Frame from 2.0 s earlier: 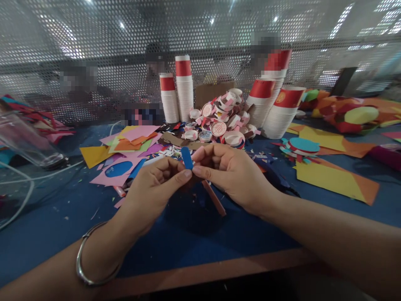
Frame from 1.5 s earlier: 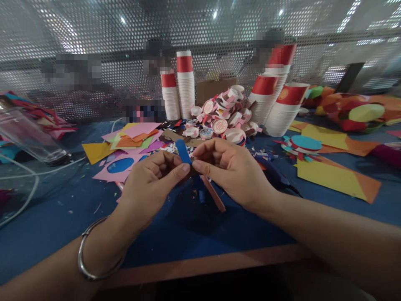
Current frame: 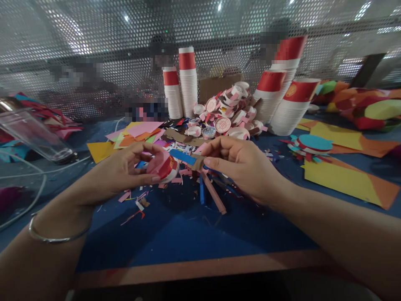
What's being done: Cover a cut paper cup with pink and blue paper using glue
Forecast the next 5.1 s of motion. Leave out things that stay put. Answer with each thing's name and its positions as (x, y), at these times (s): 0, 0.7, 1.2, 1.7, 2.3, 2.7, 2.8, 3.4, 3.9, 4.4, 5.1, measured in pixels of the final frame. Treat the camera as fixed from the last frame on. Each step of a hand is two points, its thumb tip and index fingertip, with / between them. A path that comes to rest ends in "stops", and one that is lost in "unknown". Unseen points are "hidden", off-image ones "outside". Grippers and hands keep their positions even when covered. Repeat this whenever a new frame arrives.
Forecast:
blue paper strip: (184, 158) (184, 166) (185, 163) (185, 162) (187, 162) (188, 163) (189, 164) (190, 167) (189, 167) (189, 167) (188, 171)
cut paper cup with pink paper circle: (161, 166) (162, 158) (158, 152) (158, 151) (163, 154) (170, 156) (170, 157) (172, 164) (171, 162) (170, 163) (173, 167)
left hand: (161, 176)/(164, 154) (168, 157)/(169, 151) (161, 149)/(160, 144) (160, 152)/(160, 142) (166, 159)/(165, 147) (174, 164)/(172, 150) (175, 167)/(172, 152) (186, 177)/(180, 154) (182, 173)/(177, 151) (177, 172)/(176, 148) (180, 174)/(178, 154)
right hand: (203, 161)/(202, 157) (202, 165)/(201, 163) (205, 162)/(204, 160) (206, 161)/(205, 158) (205, 161)/(205, 157) (203, 162)/(203, 159) (203, 161)/(204, 159) (201, 163)/(203, 159) (200, 163)/(201, 160) (199, 164)/(202, 161) (196, 169)/(199, 167)

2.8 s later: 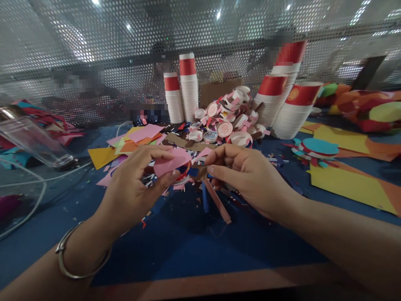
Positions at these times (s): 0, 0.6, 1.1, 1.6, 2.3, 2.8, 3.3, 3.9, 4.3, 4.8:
blue paper strip: (192, 171) (193, 175) (192, 174) (192, 175) (191, 179) hidden hidden hidden hidden (192, 180)
cut paper cup with pink paper circle: (173, 165) (175, 172) (173, 170) (173, 171) (175, 174) (176, 175) (183, 181) stops
left hand: (178, 175)/(175, 158) (189, 184)/(182, 160) (185, 181)/(180, 157) (179, 180)/(178, 155) (183, 181)/(181, 161) (185, 181)/(181, 163) (188, 192)/(183, 157) (186, 201)/(185, 152) (189, 199)/(188, 166) (186, 179)/(187, 162)
right hand: (206, 169)/(207, 166) (205, 170)/(206, 166) (203, 170)/(205, 167) (203, 171)/(206, 169) (200, 177)/(203, 175) (199, 176)/(202, 173) (198, 176)/(200, 173) (200, 175)/(202, 173) (202, 177)/(203, 175) (201, 179)/(202, 176)

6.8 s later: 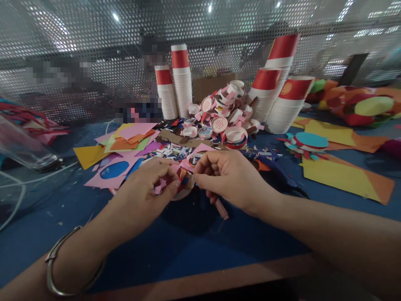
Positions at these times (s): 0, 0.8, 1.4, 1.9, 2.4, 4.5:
cut paper cup with pink paper circle: (179, 182) (181, 184) (181, 184) (182, 181) (177, 185) (171, 169)
left hand: (180, 178)/(180, 183) (178, 182)/(178, 187) (180, 189)/(178, 192) (183, 183)/(179, 189) (190, 200)/(183, 159) (180, 181)/(175, 141)
right hand: (191, 181)/(196, 179) (190, 174)/(193, 176) (193, 180)/(195, 184) (199, 178)/(193, 178) (199, 179)/(193, 180) (198, 171)/(195, 169)

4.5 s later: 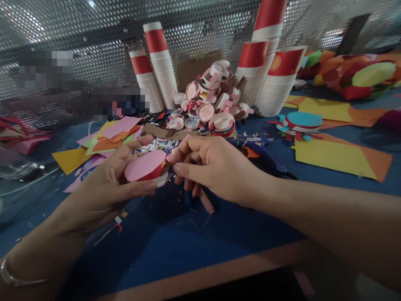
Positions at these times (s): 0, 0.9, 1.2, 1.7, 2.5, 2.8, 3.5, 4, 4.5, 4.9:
cut paper cup with pink paper circle: (147, 169) (143, 158) (141, 157) (137, 159) (147, 172) (152, 175) (151, 176) (151, 175) (146, 170) (144, 167)
left hand: (158, 182)/(150, 138) (135, 161)/(150, 152) (135, 161)/(143, 154) (158, 184)/(119, 141) (168, 201)/(132, 151) (168, 205)/(136, 157) (169, 209)/(136, 157) (166, 208)/(135, 159) (163, 199)/(134, 152) (162, 191)/(133, 150)
right hand: (176, 169)/(172, 167) (166, 168)/(170, 162) (166, 165)/(172, 160) (162, 174)/(168, 163) (150, 179)/(160, 170) (148, 181)/(156, 169) (152, 180)/(160, 163) (155, 180)/(163, 163) (169, 171)/(168, 162) (175, 168)/(159, 162)

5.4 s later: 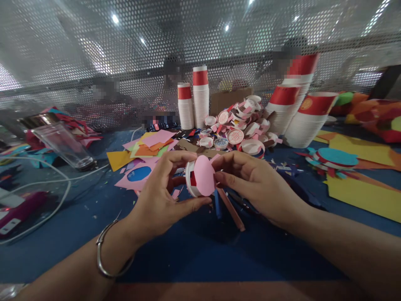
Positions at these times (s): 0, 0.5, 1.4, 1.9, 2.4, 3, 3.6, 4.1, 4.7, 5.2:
blue paper strip: hidden hidden hidden hidden hidden hidden (213, 175) (208, 183) (205, 175) (207, 177)
cut paper cup with pink paper circle: (200, 176) (200, 173) (200, 174) (199, 173) (199, 175) (200, 175) (194, 164) (192, 165) (185, 157) (187, 157)
left hand: (213, 204)/(198, 162) (209, 199)/(193, 159) (207, 201)/(193, 161) (205, 198)/(193, 160) (203, 199)/(191, 161) (204, 200)/(194, 158) (194, 171)/(191, 149) (204, 177)/(204, 159) (191, 167)/(189, 146) (194, 167)/(189, 149)
right hand: (213, 173)/(212, 169) (216, 173)/(214, 164) (211, 177)/(210, 169) (209, 174)/(208, 167) (209, 181)/(209, 172) (210, 184)/(212, 172) (211, 174)/(213, 169) (207, 181)/(208, 167) (208, 182)/(210, 170) (210, 186)/(213, 177)

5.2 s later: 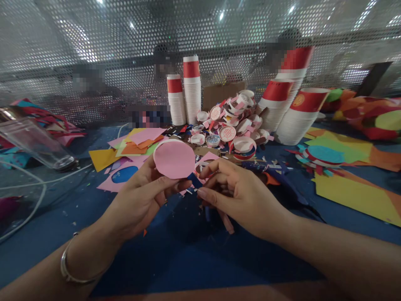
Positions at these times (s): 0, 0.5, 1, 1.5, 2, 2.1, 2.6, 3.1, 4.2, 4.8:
blue paper strip: (195, 181) (187, 181) (180, 182) hidden hidden hidden hidden hidden hidden hidden
cut paper cup with pink paper circle: (174, 160) (191, 175) (171, 157) (170, 161) (166, 157) (169, 162) (183, 193) (190, 188) (164, 181) (165, 188)
left hand: (181, 170)/(177, 150) (188, 184)/(190, 173) (172, 168)/(173, 155) (167, 167)/(166, 150) (163, 159)/(168, 143) (166, 163)/(171, 147) (175, 184)/(187, 168) (176, 195)/(186, 163) (166, 197)/(173, 166) (162, 211)/(177, 170)
right hand: (198, 191)/(202, 180) (218, 172)/(217, 171) (223, 165)/(220, 160) (218, 186)/(210, 189) (213, 199)/(207, 203) (210, 194)/(203, 194) (199, 189)/(197, 176) (200, 183)/(202, 174) (219, 186)/(210, 188) (223, 212)/(226, 222)

